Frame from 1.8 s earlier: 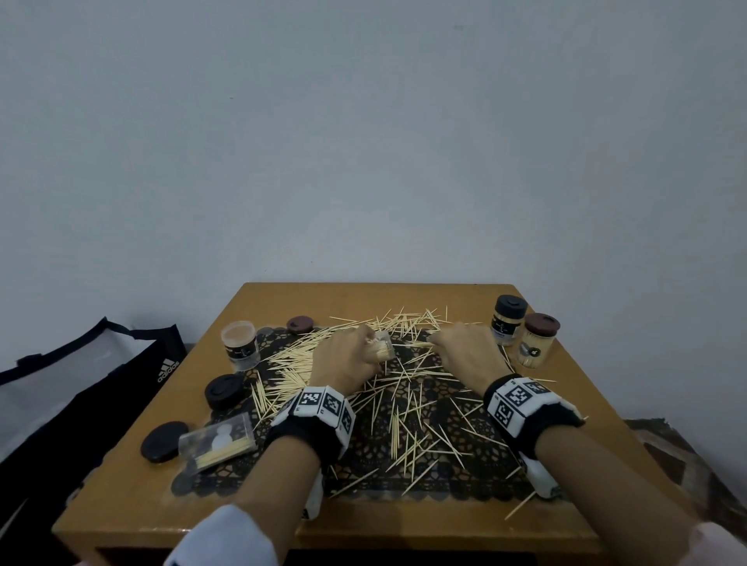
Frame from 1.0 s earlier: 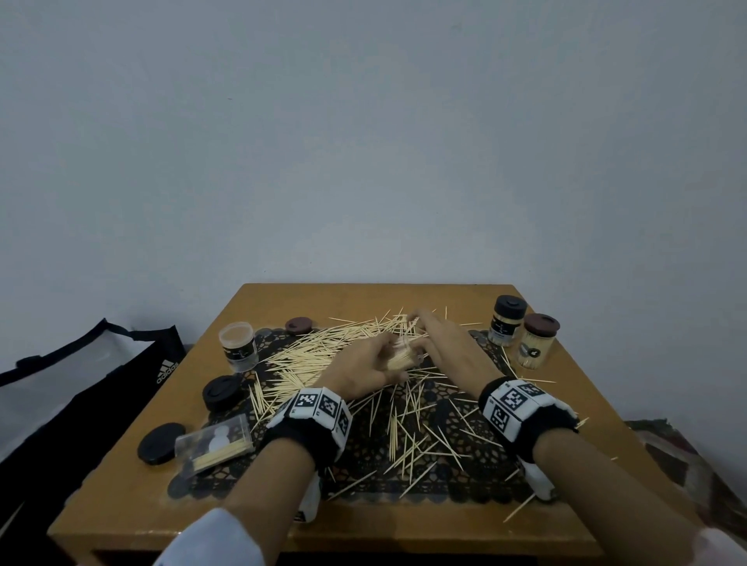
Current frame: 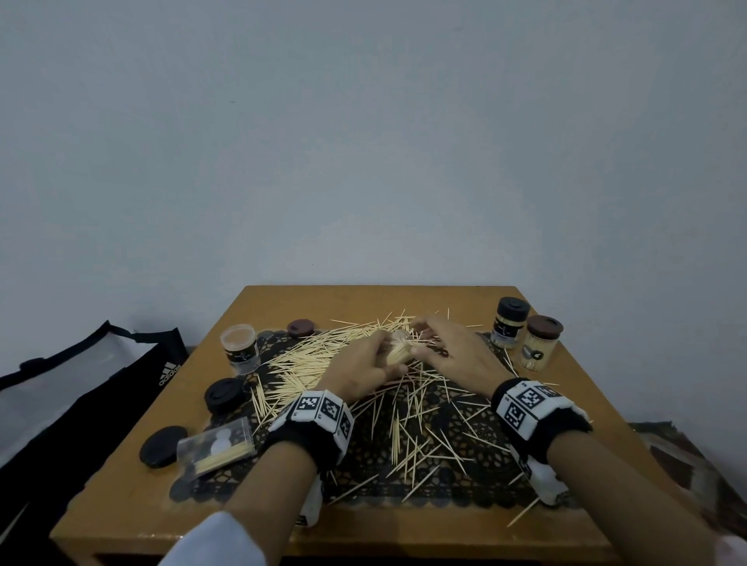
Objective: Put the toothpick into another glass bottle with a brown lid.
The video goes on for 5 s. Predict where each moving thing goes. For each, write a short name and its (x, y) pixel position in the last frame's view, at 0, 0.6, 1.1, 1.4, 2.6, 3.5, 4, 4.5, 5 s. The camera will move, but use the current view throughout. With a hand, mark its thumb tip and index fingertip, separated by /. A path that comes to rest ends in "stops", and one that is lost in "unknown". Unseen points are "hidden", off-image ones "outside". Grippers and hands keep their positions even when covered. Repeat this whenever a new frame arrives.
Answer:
small clear toothpick bottle: (399, 350) (408, 359) (366, 329) (369, 332) (377, 339) (378, 342) (377, 342) (405, 355) (406, 359)
small bunch of toothpicks: hidden hidden hidden (408, 378) (412, 382) (411, 373) (419, 329) (408, 342) (407, 351)
left hand: (410, 367)/(396, 338) (419, 379)/(406, 355) (386, 334)/(360, 329) (388, 337)/(359, 330) (391, 348)/(366, 331) (391, 354)/(369, 333) (387, 356)/(369, 331) (412, 373)/(401, 344) (414, 380)/(402, 354)
right hand: (412, 348)/(408, 326) (418, 339)/(414, 339) (406, 371)/(408, 333) (407, 402)/(405, 358) (419, 395)/(417, 380) (419, 360)/(420, 362) (431, 334)/(433, 334) (418, 349)/(415, 345) (412, 350)/(408, 349)

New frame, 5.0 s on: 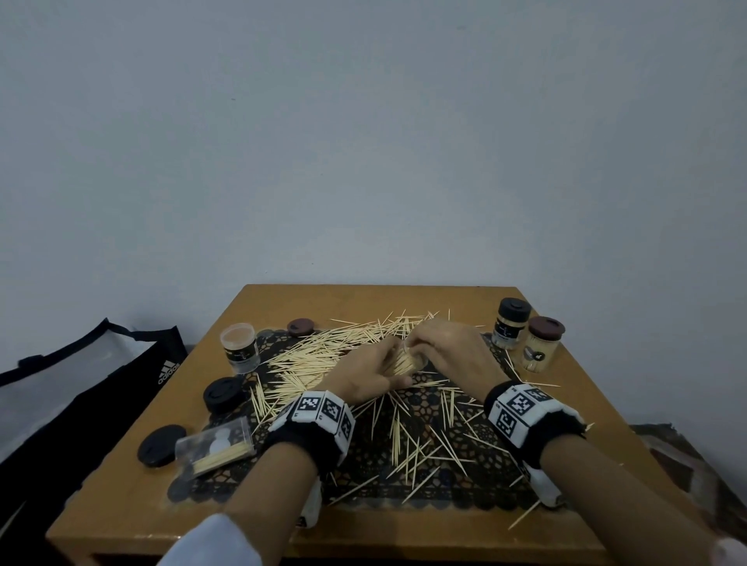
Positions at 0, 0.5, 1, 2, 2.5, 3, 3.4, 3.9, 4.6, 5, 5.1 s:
small clear toothpick bottle: (406, 359) (409, 361) (408, 357) (389, 344) (388, 348) (389, 348) (389, 350) (383, 347) (406, 361) stops
small bunch of toothpicks: hidden hidden hidden (421, 386) (425, 394) (417, 396) (419, 396) (423, 348) (408, 351) (413, 351) (415, 349)
left hand: (415, 380)/(403, 354) (417, 381)/(409, 352) (418, 379)/(406, 351) (401, 359)/(381, 334) (401, 362)/(380, 339) (401, 363)/(381, 340) (402, 364)/(382, 340) (389, 362)/(375, 334) (417, 382)/(407, 352) stops
right hand: (413, 350)/(409, 349) (416, 348)/(415, 343) (423, 343)/(410, 330) (447, 404)/(408, 369) (438, 408)/(418, 390) (430, 394)/(432, 392) (436, 396)/(439, 396) (438, 347)/(442, 353) (417, 356)/(414, 351) (427, 346)/(418, 343) (427, 343)/(420, 341)

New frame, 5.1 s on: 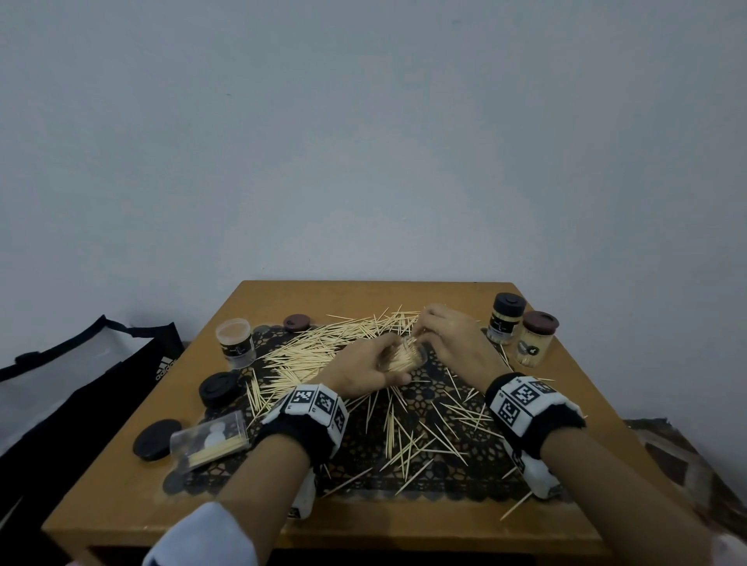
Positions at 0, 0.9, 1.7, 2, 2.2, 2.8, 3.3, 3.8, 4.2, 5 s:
small clear toothpick bottle: (404, 356) (359, 321) (361, 325) (362, 327) (363, 327) (364, 330) (370, 332) (377, 331) stops
small bunch of toothpicks: hidden (406, 320) (393, 325) (396, 329) (396, 330) (401, 321) (389, 320) (383, 322) stops
left hand: (415, 380)/(404, 352) (369, 335)/(349, 316) (369, 337)/(350, 321) (370, 340)/(351, 325) (372, 339)/(352, 325) (368, 344)/(353, 325) (380, 347)/(363, 321) (389, 343)/(370, 321) stops
right hand: (421, 338)/(415, 336) (437, 353)/(420, 303) (416, 328)/(382, 309) (418, 336)/(397, 324) (416, 334)/(408, 326) (410, 319)/(416, 322) (395, 316)/(402, 321) (391, 321)/(394, 328) (392, 319)/(373, 310) (389, 310)/(378, 301)

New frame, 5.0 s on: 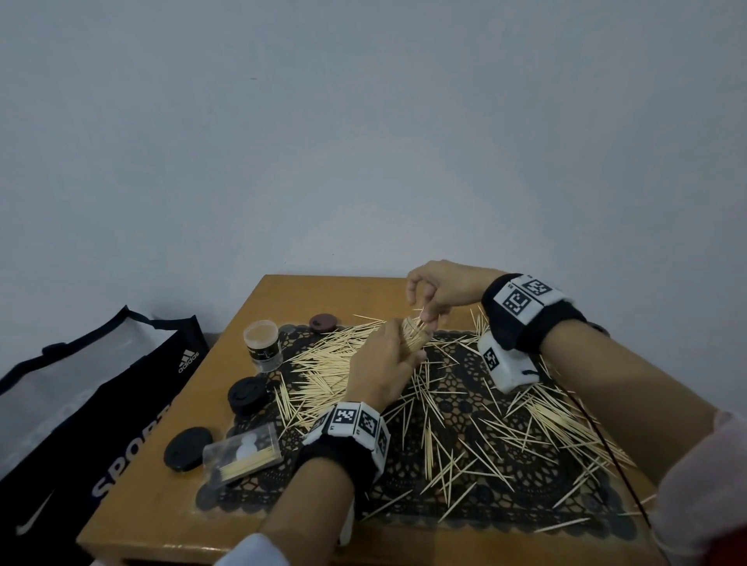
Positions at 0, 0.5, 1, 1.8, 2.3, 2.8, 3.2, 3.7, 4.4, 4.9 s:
small clear toothpick bottle: (412, 335) (410, 333) (411, 331) (398, 327) (403, 329) (404, 333) (405, 333) (406, 334) (406, 335) (406, 342)
small bunch of toothpicks: hidden hidden hidden hidden hidden (459, 344) (461, 347) (455, 357) (456, 353) (440, 336)
left hand: (426, 349)/(404, 321) (431, 340)/(405, 325) (435, 339)/(408, 328) (419, 332)/(390, 328) (422, 334)/(393, 326) (425, 337)/(393, 326) (425, 338)/(393, 327) (426, 340)/(394, 326) (427, 342)/(393, 321) (409, 357)/(396, 320)
right hand: (425, 316)/(413, 307) (427, 314)/(408, 317) (419, 302)/(404, 296) (457, 324)/(468, 294) (462, 331)/(471, 322) (486, 334)/(466, 336) (470, 368)/(469, 338) (475, 363)/(461, 351) (469, 353)/(469, 349) (449, 342)/(452, 341)

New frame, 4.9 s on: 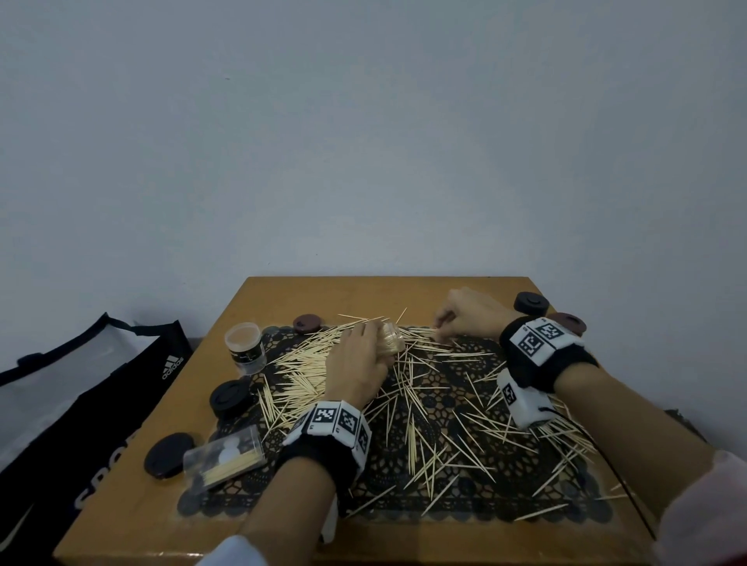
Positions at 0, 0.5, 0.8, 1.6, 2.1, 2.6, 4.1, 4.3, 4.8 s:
small clear toothpick bottle: (389, 340) (397, 340) (396, 335) (395, 329) (387, 326) (366, 318) (371, 330) (373, 332) (388, 334)
small bunch of toothpicks: (423, 333) (403, 327) (400, 326) (399, 316) (391, 309) hidden hidden hidden hidden
left hand: (392, 354)/(379, 318) (409, 350)/(388, 324) (412, 347)/(388, 324) (412, 340)/(387, 322) (406, 330)/(381, 322) (385, 326)/(359, 314) (371, 339)/(360, 319) (379, 339)/(365, 320) (399, 347)/(380, 322)
right hand: (431, 338)/(434, 337) (405, 327)/(402, 323) (402, 326)/(404, 320) (398, 309)/(393, 303) (383, 295)/(379, 287) (393, 313)/(399, 293) (414, 325)/(419, 330) (410, 332)/(416, 334) (403, 320)/(401, 318)

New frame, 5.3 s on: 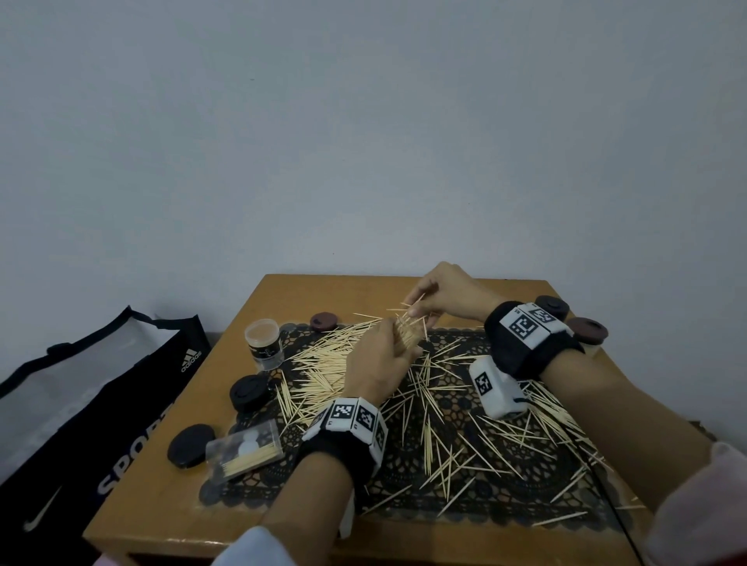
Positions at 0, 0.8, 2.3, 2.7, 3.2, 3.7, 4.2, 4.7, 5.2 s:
small clear toothpick bottle: (409, 333) (401, 325) (411, 329) (397, 327) (392, 324) stops
left hand: (424, 346)/(402, 327) (417, 330)/(395, 321) (431, 336)/(409, 321) (420, 325)/(400, 323) (415, 326)/(389, 323) (407, 334)/(379, 314) stops
right hand: (409, 315)/(406, 307) (413, 307)/(410, 300) (407, 297)/(405, 289) (395, 318)/(387, 295) (403, 309)/(394, 311) (443, 368)/(405, 345) (414, 366)/(407, 340) (403, 344)/(407, 340) (425, 344)/(427, 346)

